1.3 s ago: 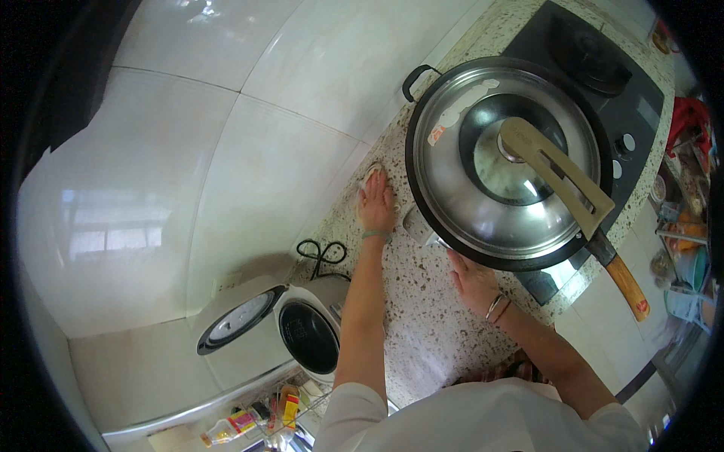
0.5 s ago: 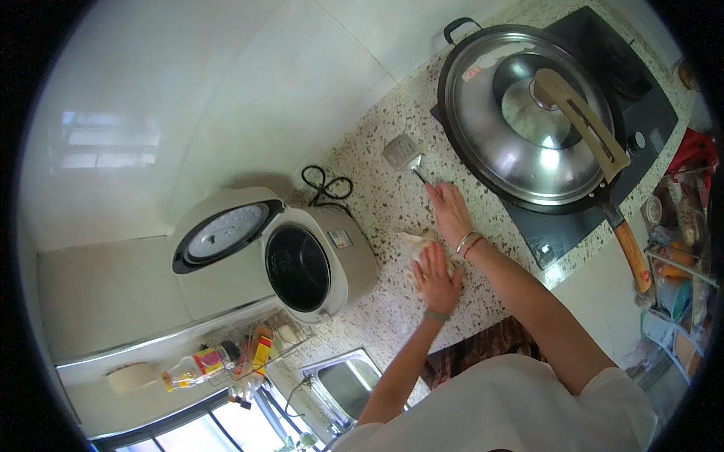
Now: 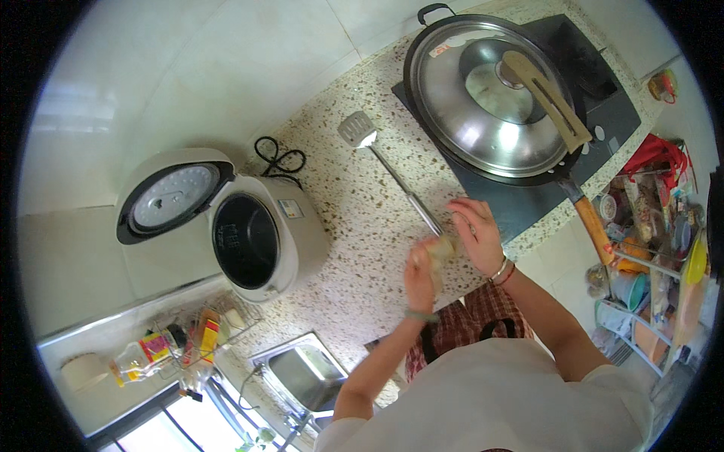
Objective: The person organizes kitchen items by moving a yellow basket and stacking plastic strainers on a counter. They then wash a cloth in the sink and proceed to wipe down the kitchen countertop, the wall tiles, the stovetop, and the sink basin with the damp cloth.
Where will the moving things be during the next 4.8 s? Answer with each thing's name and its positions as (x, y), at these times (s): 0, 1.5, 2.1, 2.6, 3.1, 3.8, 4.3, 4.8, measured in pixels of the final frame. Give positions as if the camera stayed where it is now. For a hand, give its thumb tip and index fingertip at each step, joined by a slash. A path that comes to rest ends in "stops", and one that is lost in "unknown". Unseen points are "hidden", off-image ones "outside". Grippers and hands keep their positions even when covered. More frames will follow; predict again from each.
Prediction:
pale yellow cleaning cloth: (439, 254) (469, 208) (538, 174) (494, 205) (531, 175) (535, 164) (537, 119) hidden
left hand: (424, 250)/(431, 240) (504, 202)/(491, 183) (540, 183)/(536, 170) (524, 199)/(507, 189) (552, 160)/(540, 146) (550, 147)/(537, 136) (549, 92)/(524, 79) (518, 46)/(493, 41)
right hand: (454, 218)/(449, 207) (497, 223)/(488, 197) (552, 180)/(547, 156) (529, 219)/(513, 208) (549, 160)/(541, 154) (542, 148)/(530, 143) (531, 97)/(511, 89) (520, 33)/(485, 33)

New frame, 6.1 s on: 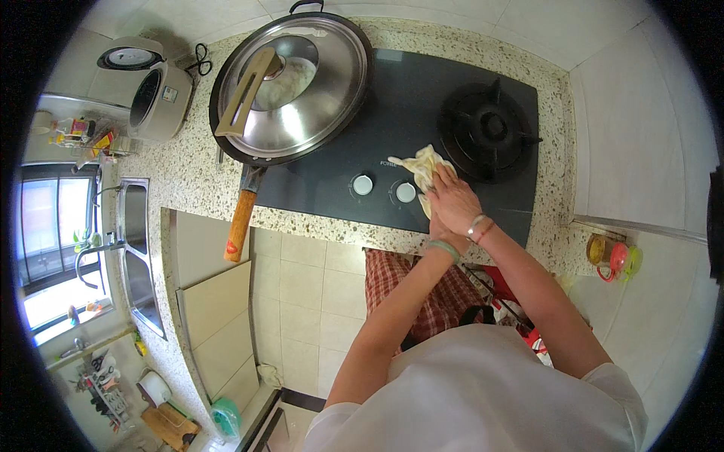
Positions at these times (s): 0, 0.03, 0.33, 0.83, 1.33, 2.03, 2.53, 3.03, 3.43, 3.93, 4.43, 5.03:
pale yellow cleaning cloth: (424, 168) (428, 173) (458, 213) (430, 175) (386, 138) (395, 101) (401, 77) (458, 77) (497, 82) (526, 108) (511, 184) (430, 159)
left hand: (443, 217)/(460, 199) (443, 217)/(460, 199) (490, 270)/(489, 239) unknown
right hand: (431, 193)/(439, 173) (435, 200)/(442, 179) (464, 244)/(468, 221) (436, 200)/(435, 184) (382, 145)/(378, 132) (396, 75)/(384, 62) (421, 81)/(408, 76) (472, 79)/(464, 74) (505, 86)/(493, 74) (536, 136)/(530, 116) (500, 214)/(507, 193) (446, 178)/(450, 155)

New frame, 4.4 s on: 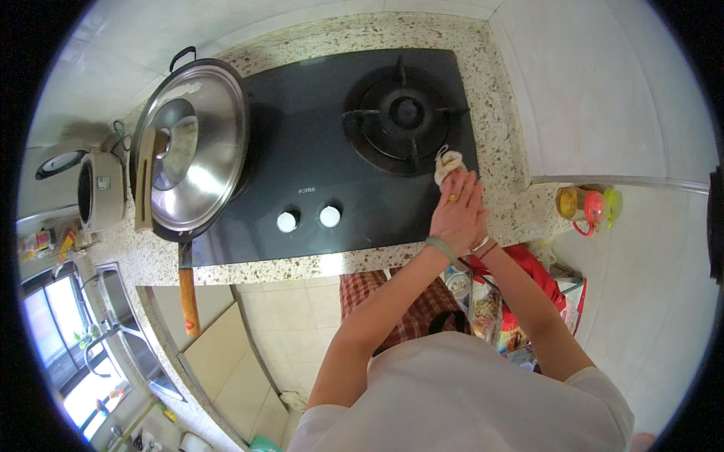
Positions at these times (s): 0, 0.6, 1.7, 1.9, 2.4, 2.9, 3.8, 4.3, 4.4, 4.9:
pale yellow cleaning cloth: (449, 166) (350, 169) (271, 236) (264, 229) (252, 247) (377, 235) (307, 240) (315, 209) (314, 205) (325, 251)
left hand: (485, 210)/(479, 181) (395, 186)/(362, 163) (308, 255)/(271, 232) (264, 242)/(233, 225) (274, 260)/(240, 252) (426, 262)/(388, 232) (325, 267)/(316, 249) (341, 243)/(312, 221) (341, 242)/(309, 220) (361, 276)/(323, 254)
right hand: (445, 201)/(448, 176) (373, 185)/(370, 158) (283, 265)/(269, 240) (249, 258)/(234, 237) (257, 276)/(238, 261) (390, 258)/(375, 239) (337, 268)/(323, 246) (323, 249)/(318, 217) (319, 244)/(313, 211) (347, 271)/(325, 250)

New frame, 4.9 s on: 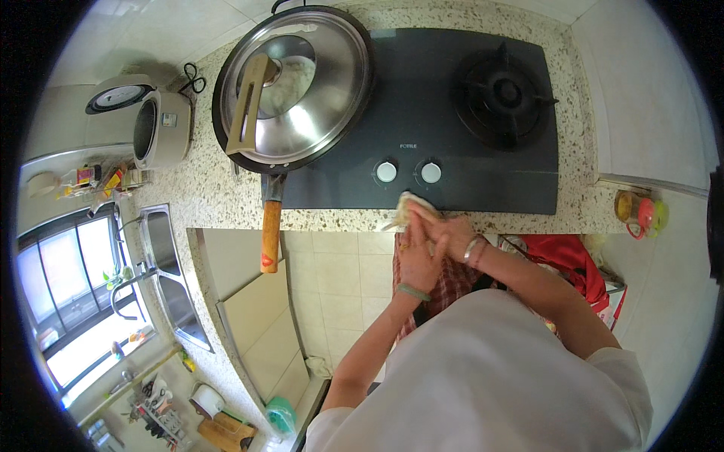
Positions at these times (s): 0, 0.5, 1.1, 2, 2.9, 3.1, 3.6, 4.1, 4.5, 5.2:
pale yellow cleaning cloth: (412, 209) (461, 170) (433, 172) (409, 144) (387, 159) (390, 146) (404, 130) (397, 81) (405, 67) (417, 45)
left hand: (445, 237)/(411, 211) (441, 195)/(420, 175) (434, 188)/(422, 177) (400, 186)/(374, 175) (399, 184)/(380, 174) (400, 181)/(379, 172) (384, 184)/(373, 167) (415, 130)/(398, 105) (417, 102)/(397, 79) (434, 83)/(418, 56)
right hand: (427, 233)/(410, 209) (470, 173)/(472, 157) (431, 178)/(433, 165) (410, 141)/(415, 133) (386, 167)/(390, 151) (390, 152)/(399, 140) (426, 150)/(410, 131) (399, 106)/(388, 89) (370, 54)/(364, 38) (432, 54)/(420, 53)

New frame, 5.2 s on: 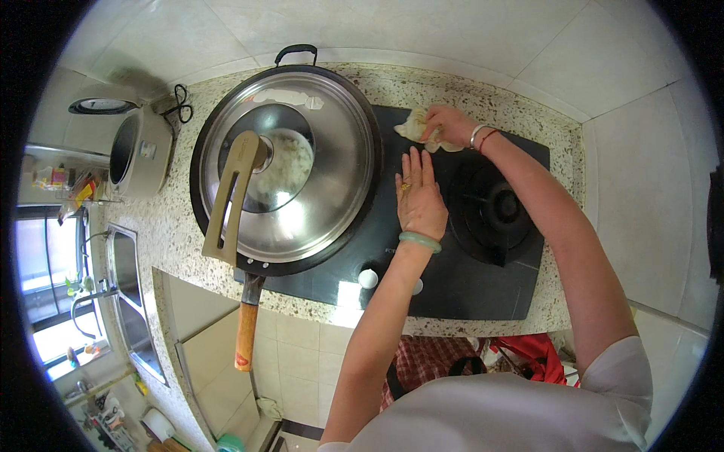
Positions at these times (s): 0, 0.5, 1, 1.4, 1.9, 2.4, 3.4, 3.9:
pale yellow cleaning cloth: (422, 129) (513, 139) (546, 187) (538, 275) (546, 238) (552, 135) (560, 315) hidden
left hand: (433, 184)/(424, 152) (490, 205)/(487, 170) (544, 263)/(553, 234) (527, 299)/(544, 276) (568, 274)/(567, 245) (569, 249)/(563, 223) (537, 339)/(546, 318) (520, 347)/(532, 325)
right hand: (435, 142)/(423, 139) (518, 146)/(509, 139) (545, 200)/(541, 191) (542, 295)/(544, 280) (540, 232)/(547, 212) (549, 141)/(548, 126) (556, 321)/(565, 310) (509, 324)/(523, 315)

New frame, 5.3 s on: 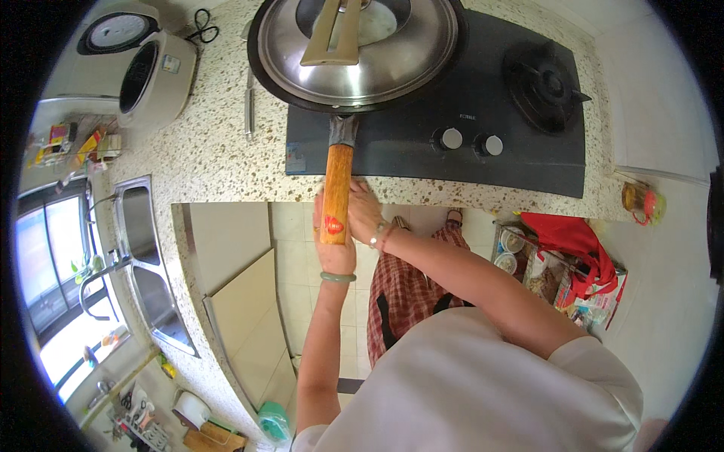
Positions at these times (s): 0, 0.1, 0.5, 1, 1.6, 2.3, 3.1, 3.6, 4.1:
pale yellow cleaning cloth: hidden hidden (496, 172) (447, 164) (481, 167) (362, 143) (322, 147) (324, 147) (295, 173)
left hand: (349, 215)/(333, 197) (338, 215)/(323, 198) (517, 220)/(511, 183) (484, 200)/(459, 164) (523, 204)/(499, 169) (372, 163)/(352, 132) (343, 183)/(318, 157) (339, 186)/(317, 159) (265, 123)/(249, 105)
right hand: (335, 210)/(331, 197) (323, 210)/(316, 194) (495, 205)/(489, 180) (442, 198)/(424, 174) (505, 191)/(485, 166) (348, 162)/(344, 137) (315, 161)/(303, 138) (315, 159)/(308, 136) (270, 155)/(269, 130)

